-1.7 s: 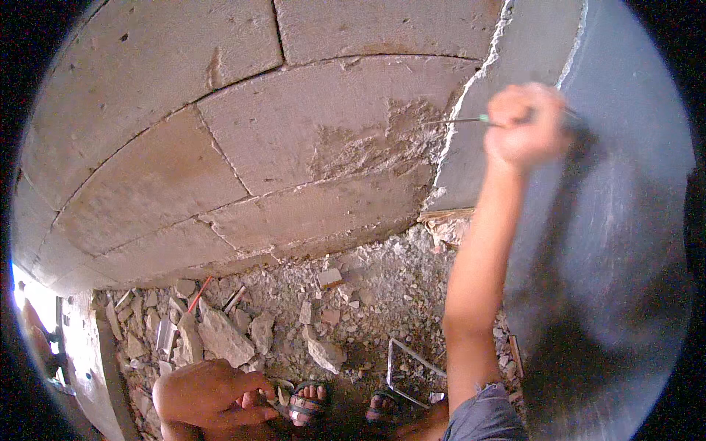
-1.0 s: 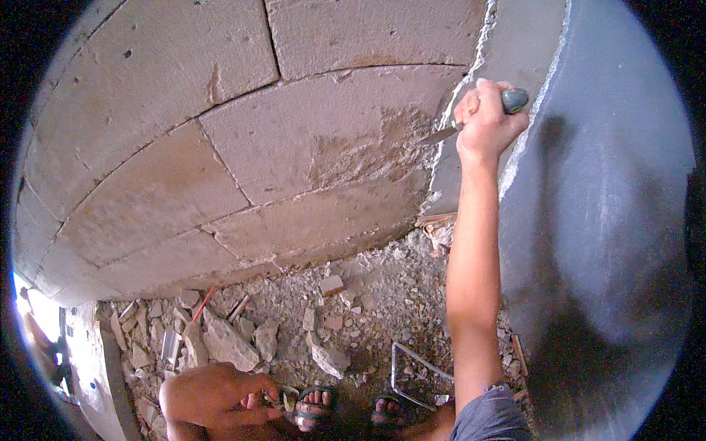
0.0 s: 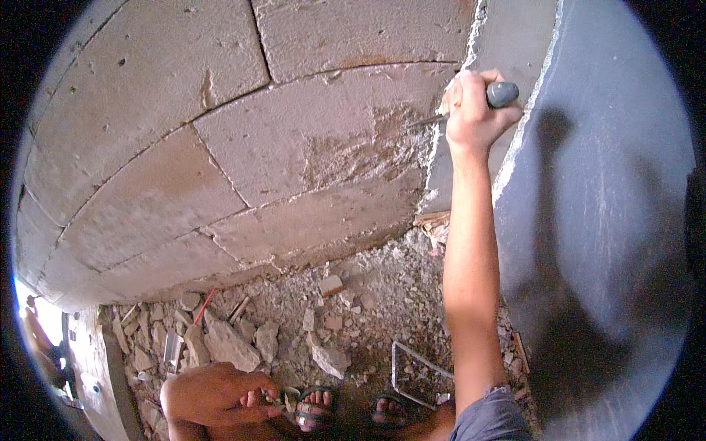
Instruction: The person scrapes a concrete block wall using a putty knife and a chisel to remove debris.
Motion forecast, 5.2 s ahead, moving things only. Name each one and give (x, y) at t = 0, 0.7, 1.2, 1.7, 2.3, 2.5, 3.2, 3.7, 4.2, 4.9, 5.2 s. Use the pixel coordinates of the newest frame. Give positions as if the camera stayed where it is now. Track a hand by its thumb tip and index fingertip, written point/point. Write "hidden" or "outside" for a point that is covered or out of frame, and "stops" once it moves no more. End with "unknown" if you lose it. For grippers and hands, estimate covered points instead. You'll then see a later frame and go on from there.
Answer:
putty knife with gray-green handle: (463, 110) (482, 90) (496, 102) (467, 112) (519, 71) (485, 78) (446, 84) (462, 80) (473, 69) (431, 81) (471, 79)
right hand: (468, 67)/(471, 83) (495, 53)/(495, 82) (503, 63)/(508, 90) (481, 72)/(483, 96) (538, 31)/(535, 60) (505, 32)/(503, 60) (442, 44)/(444, 66) (456, 36)/(459, 60) (471, 28)/(476, 54) (426, 40)/(435, 71) (452, 31)/(454, 56)

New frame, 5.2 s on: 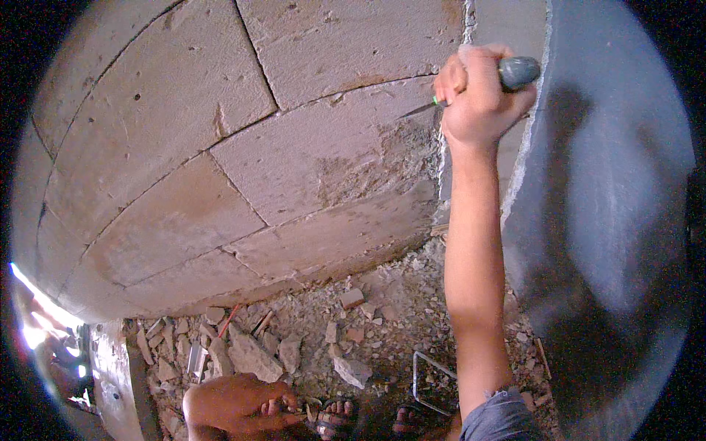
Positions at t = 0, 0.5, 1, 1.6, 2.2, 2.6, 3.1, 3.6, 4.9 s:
putty knife with gray-green handle: (466, 92) (477, 95) (460, 86) (422, 90) (423, 89) (415, 91) (427, 84) (401, 90) (415, 117)
right hand: (441, 46)/(447, 70) (465, 51)/(469, 76) (445, 38)/(451, 68) (415, 50)/(419, 74) (418, 42)/(421, 67) (406, 45)/(408, 67) (411, 38)/(413, 54) (381, 54)/(387, 72) (406, 87)/(409, 99)

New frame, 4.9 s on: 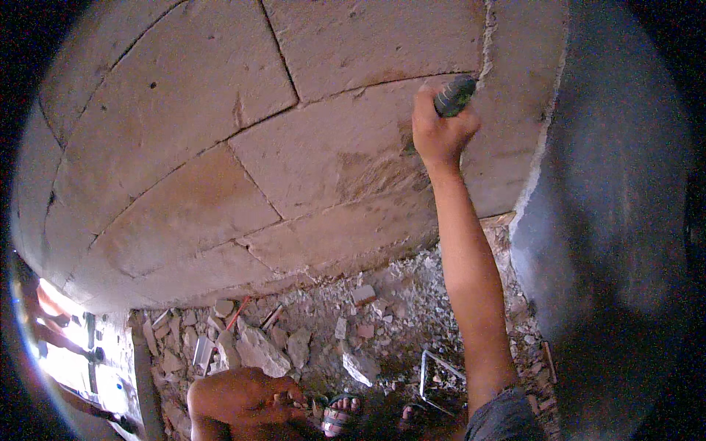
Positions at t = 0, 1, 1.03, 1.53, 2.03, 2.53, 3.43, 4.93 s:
putty knife with gray-green handle: (437, 117) (458, 124) (459, 125) (458, 133) (463, 130) (413, 128) (434, 118) (382, 101)
right hand: (429, 87)/(432, 98) (439, 95)/(443, 109) (442, 94)/(446, 109) (439, 102)/(445, 122) (444, 100)/(447, 116) (395, 98)/(401, 119) (405, 86)/(410, 101) (330, 64)/(342, 96)

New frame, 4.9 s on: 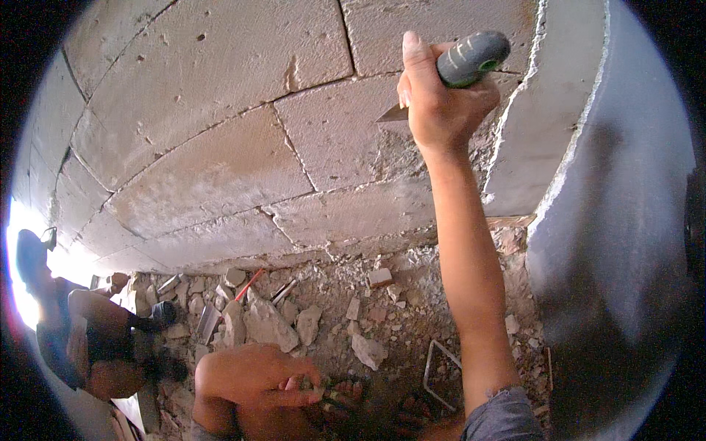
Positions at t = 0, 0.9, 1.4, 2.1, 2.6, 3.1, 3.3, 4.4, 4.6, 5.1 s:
putty knife with gray-green handle: (439, 82) (431, 93) (439, 89) (412, 113) (417, 104) (453, 95) (448, 100) (410, 113) (420, 96) (418, 102)
left hand: (310, 405)/(307, 389) (322, 402)/(318, 383) (324, 406)/(321, 388) stops
right hand: (392, 37)/(399, 70) (400, 55)/(405, 84) (418, 36)/(425, 79) (385, 78)/(394, 99) (394, 68)/(402, 90) (428, 54)/(438, 82) (429, 58)/(437, 87) (385, 78)/(392, 98) (398, 61)/(401, 87) (400, 65)/(403, 88)

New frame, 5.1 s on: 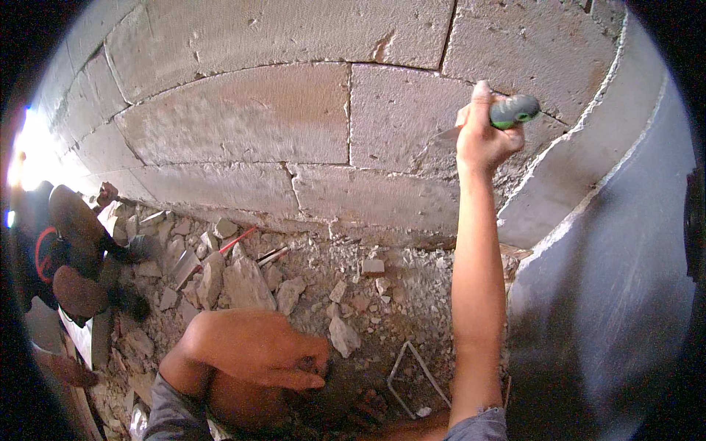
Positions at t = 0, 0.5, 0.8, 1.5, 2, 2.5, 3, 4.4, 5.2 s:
putty knife with gray-green handle: (487, 121) (490, 129) (445, 143) (381, 176) (377, 179) (358, 188) (377, 186) (351, 198) (348, 200)
small metal chisel: (317, 369) (319, 370) (325, 371) (297, 366) (302, 374) (305, 374) (301, 366) (304, 369) (305, 373)
left hand: (324, 383)/(315, 363) (324, 385)/(314, 366) (327, 386)/(319, 364) (287, 371)/(288, 354) (291, 375)/(293, 358) (290, 373)/(294, 358) (288, 366)/(288, 354) (292, 369)/(293, 356) (294, 371)/(294, 357)
right hand: (483, 85)/(478, 104) (482, 88)/(477, 111) (417, 120)/(421, 138) (352, 176)/(363, 172) (350, 191)/(361, 174) (335, 187)/(347, 185) (347, 192)/(357, 186) (333, 206)/(342, 199) (328, 210)/(335, 200)

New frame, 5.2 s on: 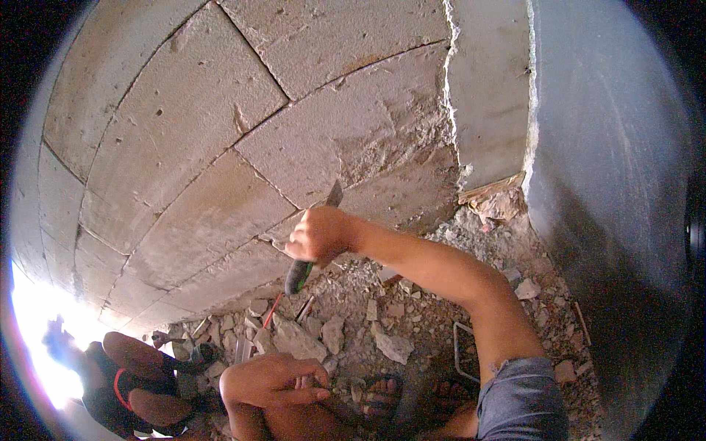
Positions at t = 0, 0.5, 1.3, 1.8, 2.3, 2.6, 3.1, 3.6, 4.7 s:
putty knife with gray-green handle: (316, 238) (309, 245) (310, 242) (328, 216) (325, 231) (333, 217) (328, 225) (310, 240) (333, 222)
right hand: (306, 255)/(304, 244) (301, 257)/(301, 248) (307, 251)/(304, 241) (311, 247)/(309, 239) (312, 251)/(309, 241) (318, 247)/(316, 238) (318, 245)/(313, 235) (304, 258)/(300, 248) (321, 238)/(321, 229)

